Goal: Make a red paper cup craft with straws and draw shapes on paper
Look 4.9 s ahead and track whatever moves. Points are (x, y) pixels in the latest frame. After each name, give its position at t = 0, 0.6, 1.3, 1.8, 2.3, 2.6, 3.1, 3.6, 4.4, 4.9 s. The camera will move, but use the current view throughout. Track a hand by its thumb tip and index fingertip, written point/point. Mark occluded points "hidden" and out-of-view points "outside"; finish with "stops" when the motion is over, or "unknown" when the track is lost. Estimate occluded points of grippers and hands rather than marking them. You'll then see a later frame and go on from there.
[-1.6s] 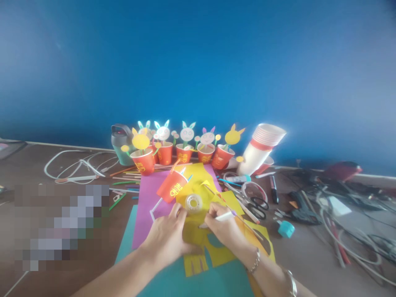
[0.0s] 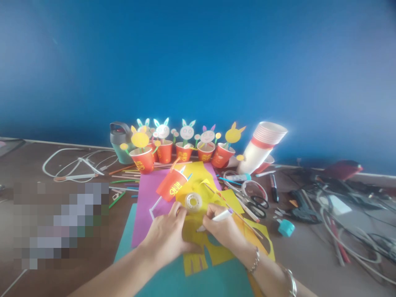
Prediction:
white marker with purple end: (217, 219) (221, 216) (217, 219) (216, 219) (218, 213) (218, 211) (210, 225) (207, 232) (194, 210) (192, 213)
left hand: (202, 246)/(187, 218) (201, 244)/(187, 218) (197, 239)/(186, 218) (197, 240)/(186, 218) (199, 240)/(189, 214) (197, 240)/(189, 213) (196, 227)/(192, 200) (188, 233)/(196, 203) (183, 215)/(190, 200) (184, 216)/(193, 208)
right hand: (206, 219)/(213, 222) (204, 212)/(212, 218) (203, 219)/(211, 223) (201, 218)/(209, 222) (202, 211)/(211, 217) (202, 208)/(212, 217) (201, 224)/(204, 223) (193, 234)/(197, 236) (231, 197)/(222, 199) (239, 204)/(239, 202)

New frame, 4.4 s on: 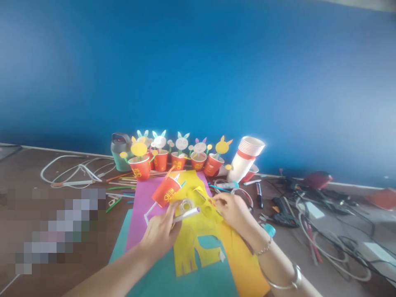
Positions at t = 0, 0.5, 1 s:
white marker with purple end: (186, 214) (184, 216) (193, 237)
left hand: (176, 220)/(183, 205) (177, 220)/(186, 212) (182, 225)/(194, 207)
right hand: (219, 202)/(212, 204) (228, 210)/(228, 208) (216, 205)/(206, 203)

